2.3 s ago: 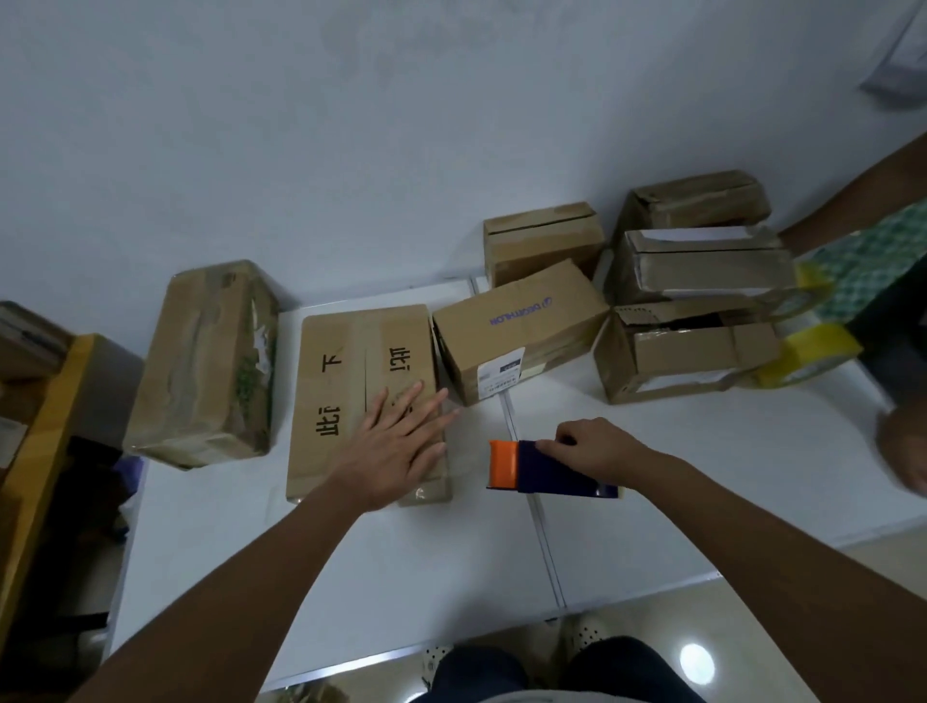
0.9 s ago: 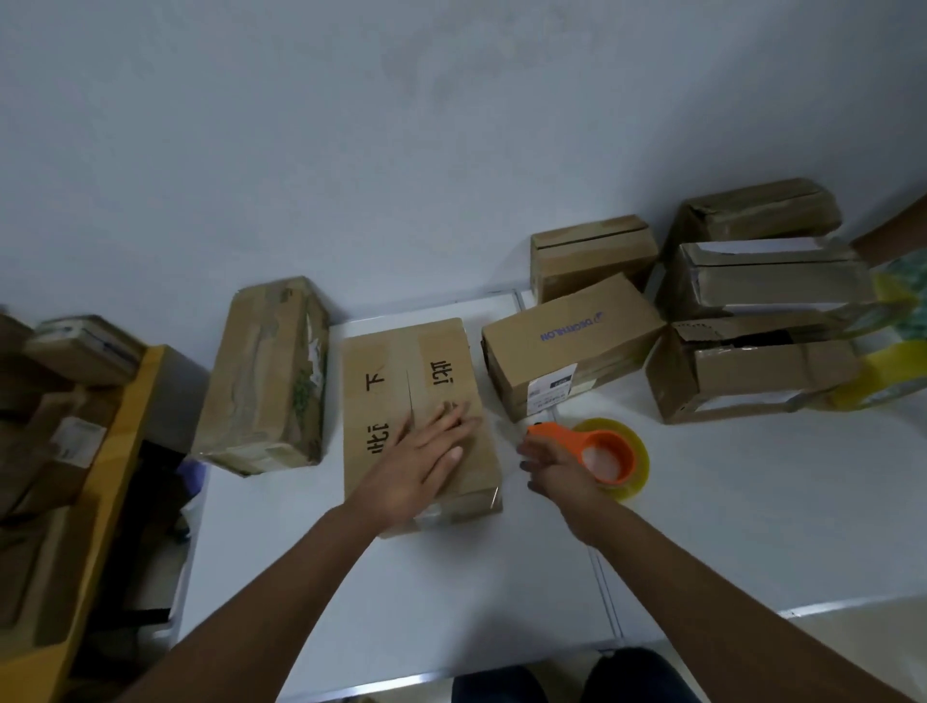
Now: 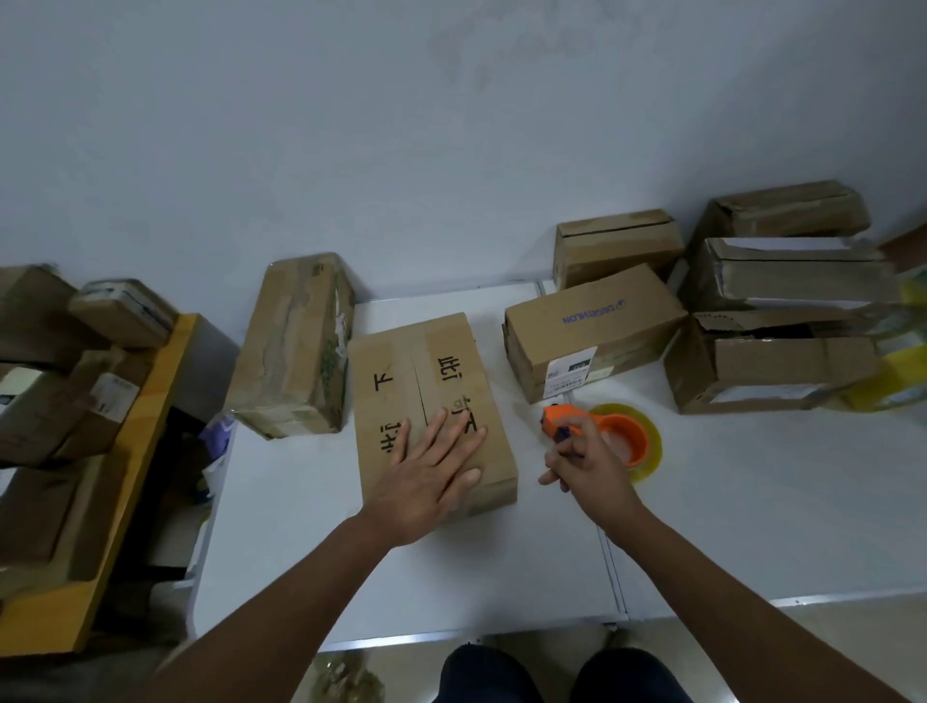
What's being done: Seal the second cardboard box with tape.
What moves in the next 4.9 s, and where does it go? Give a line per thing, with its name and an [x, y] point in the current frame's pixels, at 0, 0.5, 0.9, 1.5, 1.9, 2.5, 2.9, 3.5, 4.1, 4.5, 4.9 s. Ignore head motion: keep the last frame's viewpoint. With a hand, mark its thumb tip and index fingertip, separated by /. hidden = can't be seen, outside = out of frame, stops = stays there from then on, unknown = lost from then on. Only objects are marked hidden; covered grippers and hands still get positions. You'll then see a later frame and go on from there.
cardboard box with black Chinese characters: [430, 415] [431, 416] [431, 413] [428, 417] [429, 419] [424, 414] [433, 418] [462, 408] stops
left hand: [472, 469]/[479, 423] [482, 513]/[480, 430] [507, 504]/[485, 433] [503, 490]/[485, 434] [504, 487]/[485, 438] [496, 494]/[480, 434] [395, 409]/[403, 393] [334, 523]/[341, 522] [360, 501]/[361, 504] [350, 514]/[358, 493] [371, 520]/[368, 474]
right hand: [550, 452]/[553, 425] [555, 457]/[558, 432] [552, 448]/[560, 433] [514, 438]/[504, 426] [518, 448]/[509, 439] [510, 484]/[498, 420] [466, 489]/[473, 402] [381, 516]/[387, 452] stops

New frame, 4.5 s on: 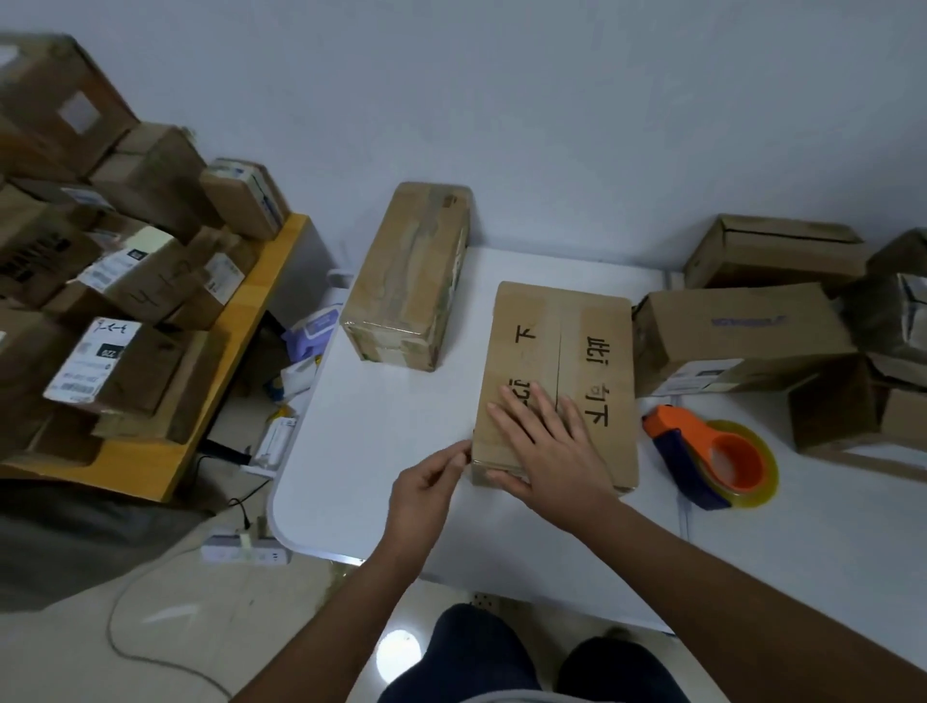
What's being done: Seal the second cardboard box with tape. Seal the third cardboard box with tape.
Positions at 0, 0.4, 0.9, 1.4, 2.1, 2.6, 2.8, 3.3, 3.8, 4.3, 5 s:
orange and blue tape dispenser: [711, 458] [711, 458] [711, 458] [711, 458] [711, 458] [711, 458] [711, 458] [711, 458] [711, 458] [713, 451] [587, 446]
cardboard box with black Chinese characters: [558, 386] [558, 382] [553, 389] [513, 265] [490, 282] stops
Decathlon cardboard box: [742, 338] [742, 338] [742, 338] [742, 338] [728, 332] [696, 332] [675, 357] [567, 442] [538, 460] [549, 464] [591, 488]
left hand: [460, 458]/[471, 440] [480, 471]/[481, 424] [532, 491]/[552, 439] [488, 320]/[515, 287] [679, 339]/[665, 328] [630, 348]/[617, 333] [606, 348]/[587, 363] [480, 424]/[466, 434] [476, 457]/[494, 425] [479, 465]/[500, 425] [509, 465]/[512, 433]
right hand: [487, 469]/[498, 405] [490, 473]/[498, 408] [619, 379]/[640, 355] [658, 392]/[677, 374] [805, 322]/[828, 307] [810, 314]/[806, 304] [807, 339]/[788, 331] [687, 438]/[669, 453] [645, 454]/[632, 471] [690, 462]/[707, 465] [578, 408]/[591, 431]

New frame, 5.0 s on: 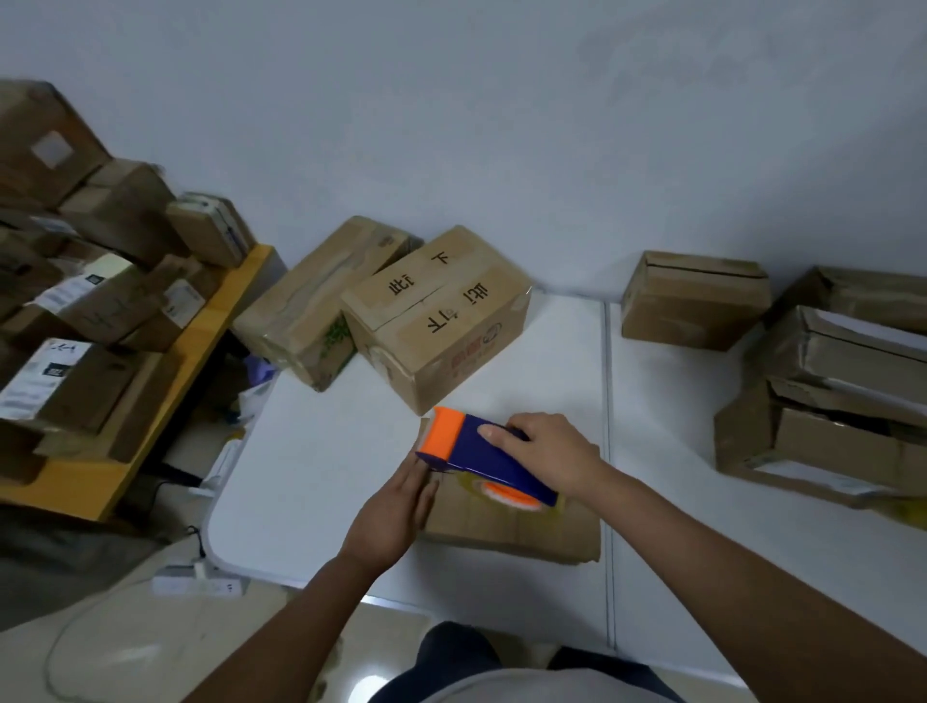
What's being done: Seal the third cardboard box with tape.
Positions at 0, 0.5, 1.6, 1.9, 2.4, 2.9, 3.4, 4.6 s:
orange and blue tape dispenser: [490, 459] [476, 462] [502, 447] [501, 453] [505, 451] [531, 460] [511, 468] [499, 464]
left hand: [430, 481]/[437, 450] [412, 462]/[424, 441] [433, 441]/[441, 437] [449, 434]/[454, 442] [445, 440]/[458, 442] [409, 414]/[418, 424] [393, 432]/[397, 443] [407, 466]/[416, 468]
right hand: [481, 424]/[500, 447] [471, 433]/[491, 438] [490, 413]/[507, 419] [488, 421]/[504, 424] [489, 424]/[506, 423] [513, 435]/[532, 433] [486, 445]/[515, 435] [482, 441]/[511, 437]

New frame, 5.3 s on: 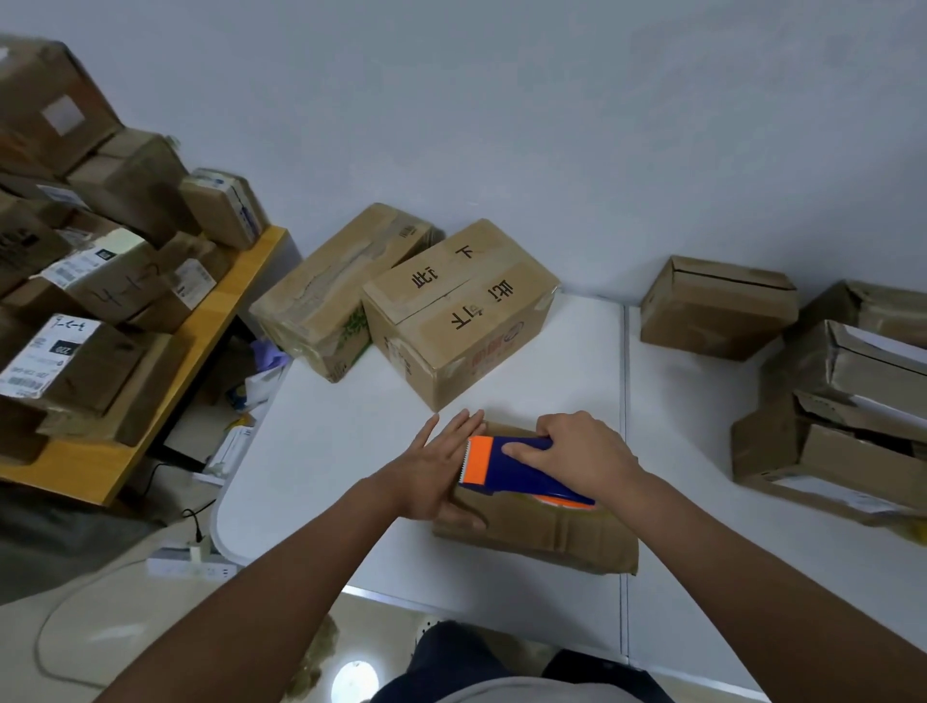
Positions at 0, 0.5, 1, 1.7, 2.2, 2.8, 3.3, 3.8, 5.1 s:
orange and blue tape dispenser: [527, 471] [535, 471] [604, 493] [527, 485] [563, 490] [632, 508] [555, 505] [616, 518] [627, 467]
Decathlon cardboard box: [535, 507] [542, 504] [546, 498] [482, 491] [485, 491] [481, 487] [416, 486] [421, 485] [465, 485]
left hand: [488, 520]/[492, 423] [486, 518]/[482, 442] [488, 509]/[479, 435] [450, 445]/[446, 416] [455, 448]/[449, 413] [495, 473]/[487, 433] [493, 561]/[496, 450] [495, 558]/[493, 450] [509, 581]/[523, 490]
right hand: [503, 447]/[532, 435] [508, 444]/[539, 436] [572, 462]/[608, 461] [501, 449]/[533, 453] [527, 458]/[567, 459] [602, 475]/[626, 488] [533, 477]/[550, 481] [589, 495]/[615, 503] [611, 491]/[615, 460]

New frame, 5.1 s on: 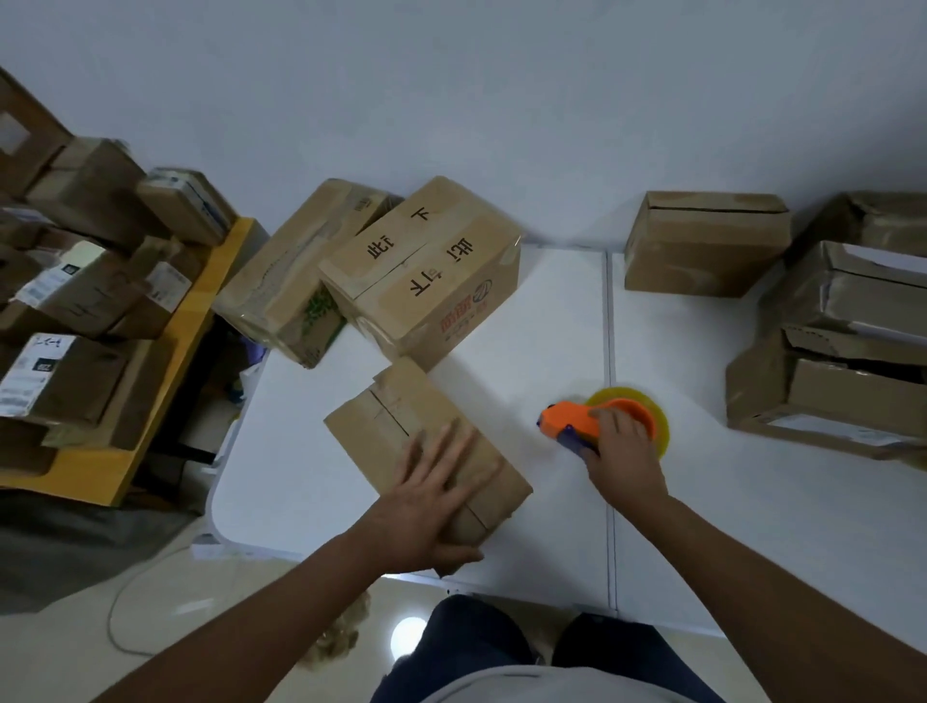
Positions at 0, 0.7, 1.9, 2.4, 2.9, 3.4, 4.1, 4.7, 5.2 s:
orange and blue tape dispenser: [605, 423] [609, 433] [605, 425] [624, 389] [579, 415] [569, 429] [564, 442] [628, 473] [644, 479]
Decathlon cardboard box: [429, 459] [496, 427] [482, 423] [515, 408] [515, 393] stops
left hand: [481, 549]/[491, 458] [476, 522]/[513, 462] [471, 512]/[479, 444] [498, 487]/[513, 423] [475, 379]/[499, 389] [494, 393]/[505, 395] [467, 401]/[487, 405] [420, 433]/[423, 436] [425, 432]/[428, 434]
right hand: [592, 449]/[596, 418] [593, 528]/[574, 524] [580, 446]/[607, 428] [649, 380]/[644, 386] [576, 374]/[579, 393] [562, 391]/[567, 403] [546, 409]/[558, 410] [590, 424]/[623, 447] [611, 437]/[643, 456]

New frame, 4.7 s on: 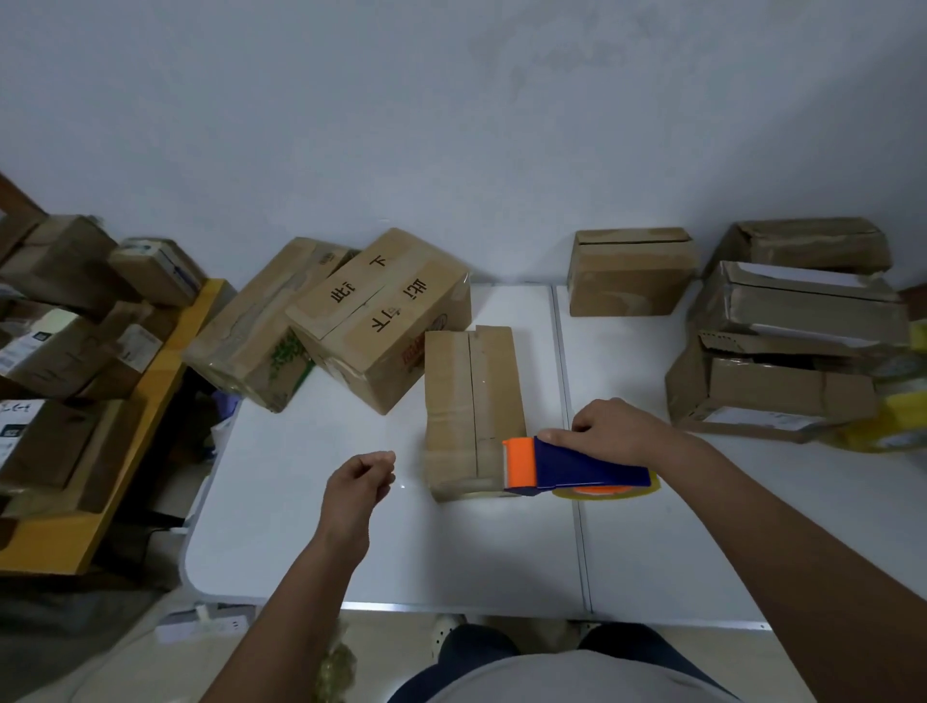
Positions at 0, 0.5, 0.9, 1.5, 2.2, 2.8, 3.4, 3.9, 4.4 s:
orange and blue tape dispenser: [577, 468] [591, 472] [613, 473] [606, 471] [581, 484] [575, 486] [573, 490] [582, 495] [609, 496]
left hand: [390, 456]/[393, 459] [395, 456]/[398, 457] [399, 463]/[403, 467] [435, 463]/[406, 469] [422, 457]/[394, 455] [371, 448]/[369, 448] [465, 458]/[496, 444] [507, 449]/[520, 417] [507, 447]/[520, 417]
right hand: [540, 429]/[573, 449] [559, 438]/[591, 455] [576, 438]/[615, 458] [571, 442]/[609, 457] [553, 453]/[590, 471] [547, 454]/[584, 473] [548, 457]/[584, 477] [563, 465]/[598, 485] [592, 469]/[617, 478]

